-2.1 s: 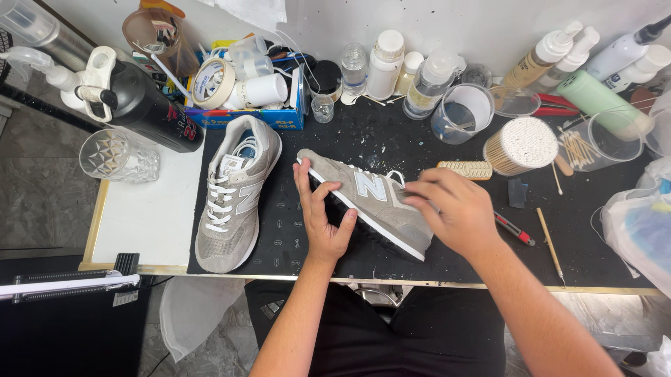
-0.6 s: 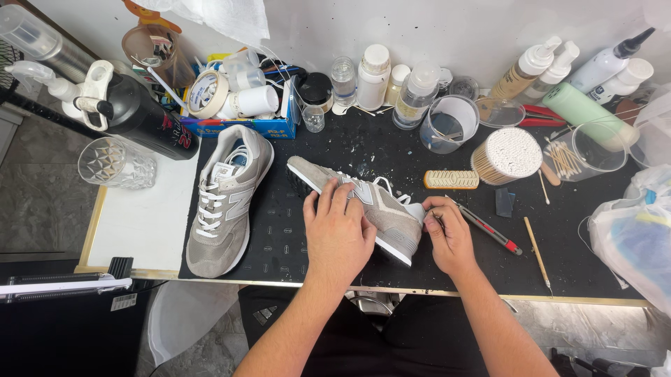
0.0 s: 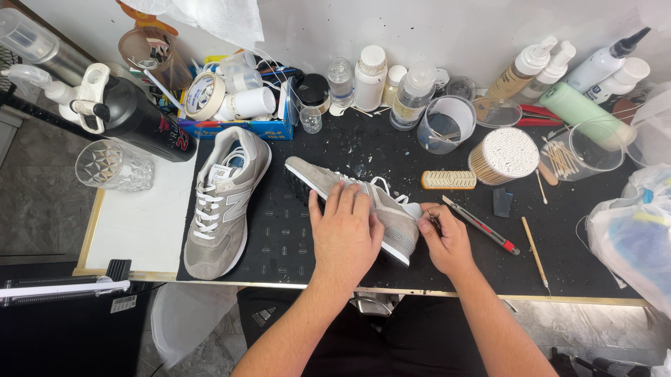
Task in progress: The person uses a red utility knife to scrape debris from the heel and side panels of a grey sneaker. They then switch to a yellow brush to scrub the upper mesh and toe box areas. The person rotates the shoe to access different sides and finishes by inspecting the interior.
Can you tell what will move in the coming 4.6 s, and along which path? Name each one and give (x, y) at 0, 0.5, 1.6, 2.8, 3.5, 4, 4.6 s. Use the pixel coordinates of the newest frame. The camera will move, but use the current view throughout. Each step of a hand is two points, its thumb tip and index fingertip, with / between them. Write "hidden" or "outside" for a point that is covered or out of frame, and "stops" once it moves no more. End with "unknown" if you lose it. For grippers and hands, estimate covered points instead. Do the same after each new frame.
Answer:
grey New Balance sneaker: (369, 209) (355, 200) (352, 223) stops
red and grey utility knife: (482, 226) (482, 226) (474, 216) (434, 223) (436, 213) (434, 212) (430, 212)
left hand: (372, 219)/(362, 202) (411, 264)/(386, 214) (392, 232)/(361, 201) (395, 206)/(393, 201) (392, 204)/(396, 201) stops
right hand: (421, 221)/(426, 219) (418, 223)/(431, 221) (450, 222)/(450, 217) (425, 238)/(417, 222) (420, 228)/(410, 216) (415, 225)/(406, 215) (411, 227)/(401, 215)

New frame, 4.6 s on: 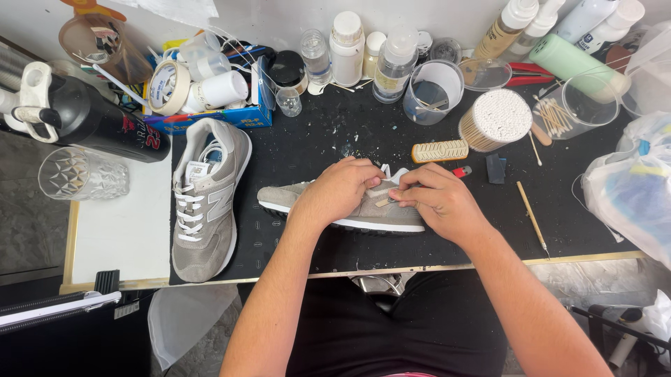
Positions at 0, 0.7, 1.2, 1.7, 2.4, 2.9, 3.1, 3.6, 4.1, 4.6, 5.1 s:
red and grey utility knife: (419, 188) (417, 190) (449, 177) (426, 195) (402, 198) stops
left hand: (379, 180)/(383, 178) (379, 177)/(382, 177) (384, 208)/(387, 177) (380, 183)/(391, 175) (374, 185)/(380, 182) stops
right hand: (403, 204)/(391, 193) (402, 207)/(389, 196) (443, 184)/(438, 158) (443, 204)/(419, 184) (409, 205)/(407, 195) (403, 205)/(409, 195) (403, 205)/(408, 195) (405, 207)/(409, 196) (398, 199)/(399, 188) (397, 198)/(400, 188) (401, 204)/(405, 193)

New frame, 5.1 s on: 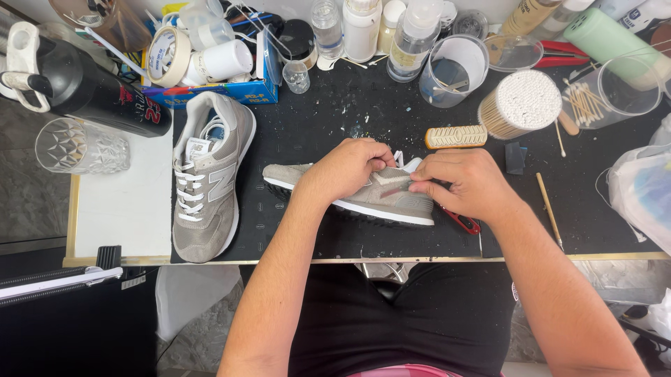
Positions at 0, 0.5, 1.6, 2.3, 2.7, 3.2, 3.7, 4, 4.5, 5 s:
grey New Balance sneaker: (354, 196) (354, 197) (355, 197) (354, 197) (355, 196) (357, 194) (357, 195) (354, 196) (339, 206) (341, 198)
red and grey utility knife: (415, 183) (413, 183) (412, 183) (420, 184) (424, 180) (472, 169) (456, 188) (456, 191) (457, 181) (447, 177)
left hand: (386, 163)/(392, 164) (386, 163)/(392, 164) (387, 164)/(393, 165) (386, 164)/(392, 165) (387, 164)/(393, 166) (394, 214)/(404, 164) (402, 179)/(395, 167) (408, 196)/(394, 172) (398, 186)/(377, 183) (408, 164)/(399, 161)
right hand: (414, 190)/(419, 179) (412, 190)/(417, 178) (408, 187)/(417, 178) (414, 190)/(423, 181) (412, 185)/(418, 176) (466, 162)/(462, 155) (456, 187)/(448, 179) (455, 189)/(446, 180) (447, 191)/(444, 175) (451, 186)/(442, 174)

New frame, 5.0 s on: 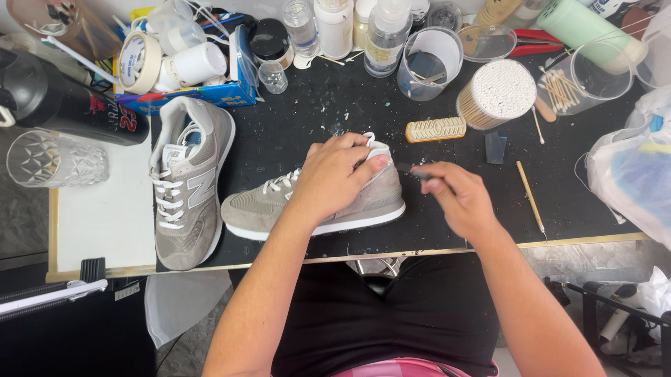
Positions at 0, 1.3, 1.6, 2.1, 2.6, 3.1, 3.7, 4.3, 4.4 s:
red and grey utility knife: (424, 174) (412, 189) (411, 169) (417, 173) (419, 179) (420, 172) (424, 169) stops
left hand: (382, 162)/(375, 160) (375, 162)/(372, 161) (374, 160)/(373, 162) (373, 157)/(372, 158) stops
right hand: (427, 183)/(419, 171) (403, 196)/(402, 179) (409, 172)/(406, 167) (396, 176)/(401, 174) (394, 186)/(400, 182) stops

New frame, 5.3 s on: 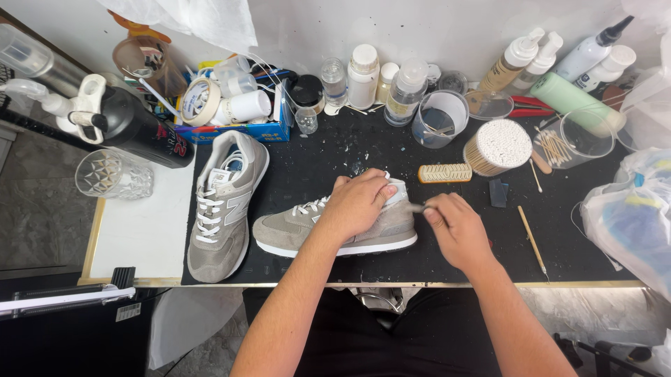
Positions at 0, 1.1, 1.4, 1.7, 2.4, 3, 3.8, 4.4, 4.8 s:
red and grey utility knife: (426, 208) (420, 208) (422, 212) (417, 211) (379, 267) (479, 213) (475, 223) (472, 231) (472, 231)
yellow scrub brush: (445, 173) (445, 173) (445, 173) (445, 173) (445, 173) (445, 173) (440, 162) (378, 215) (388, 203)
left hand: (392, 188)/(389, 191) (385, 240)/(372, 204) (373, 217)/(373, 207) (356, 206)/(360, 192) (347, 260)/(297, 199) (360, 250)/(385, 203) (364, 205)/(370, 188) (363, 197)/(371, 187) (358, 201)/(370, 189)
right hand: (423, 209)/(426, 208) (398, 211)/(405, 204) (399, 212)/(405, 203) (394, 212)/(402, 204) (388, 272)/(377, 228) (478, 223)/(485, 203) (435, 178)/(429, 158) (401, 216)/(382, 213) (397, 209)/(383, 206)

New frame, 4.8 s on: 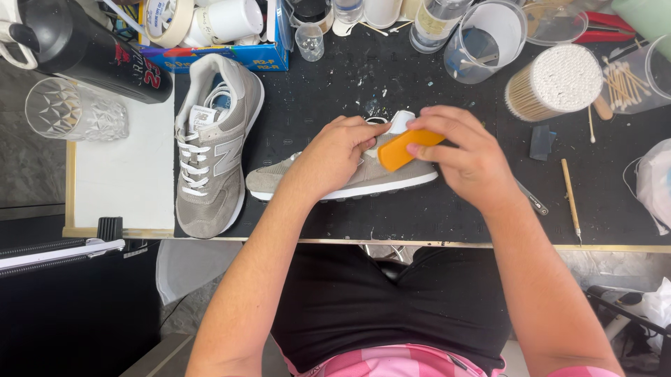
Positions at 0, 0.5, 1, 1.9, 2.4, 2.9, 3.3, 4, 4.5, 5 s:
grey New Balance sneaker: (346, 169) (344, 172) (336, 174) (338, 173) (340, 185) (350, 188) stops
yellow scrub brush: (410, 147) (395, 163) (378, 176) (381, 173) (420, 162) (417, 154) (420, 127) (405, 145) (389, 165) (410, 136)
left hand: (372, 142)/(388, 126) (371, 146)/(392, 128) (368, 146)/(390, 130) (371, 144)/(390, 130) (353, 229)/(353, 147) (362, 235)/(347, 154) (369, 227)/(350, 151) (367, 162)/(369, 153) (364, 157)/(370, 157) (364, 157)/(370, 156)
right hand: (421, 155)/(406, 151) (413, 164)/(403, 163) (396, 175)/(392, 175) (402, 176)/(393, 176) (429, 172)/(421, 147) (398, 185)/(408, 149) (400, 159)/(414, 113) (386, 175)/(392, 130) (372, 198)/(376, 155) (384, 167)/(396, 123)

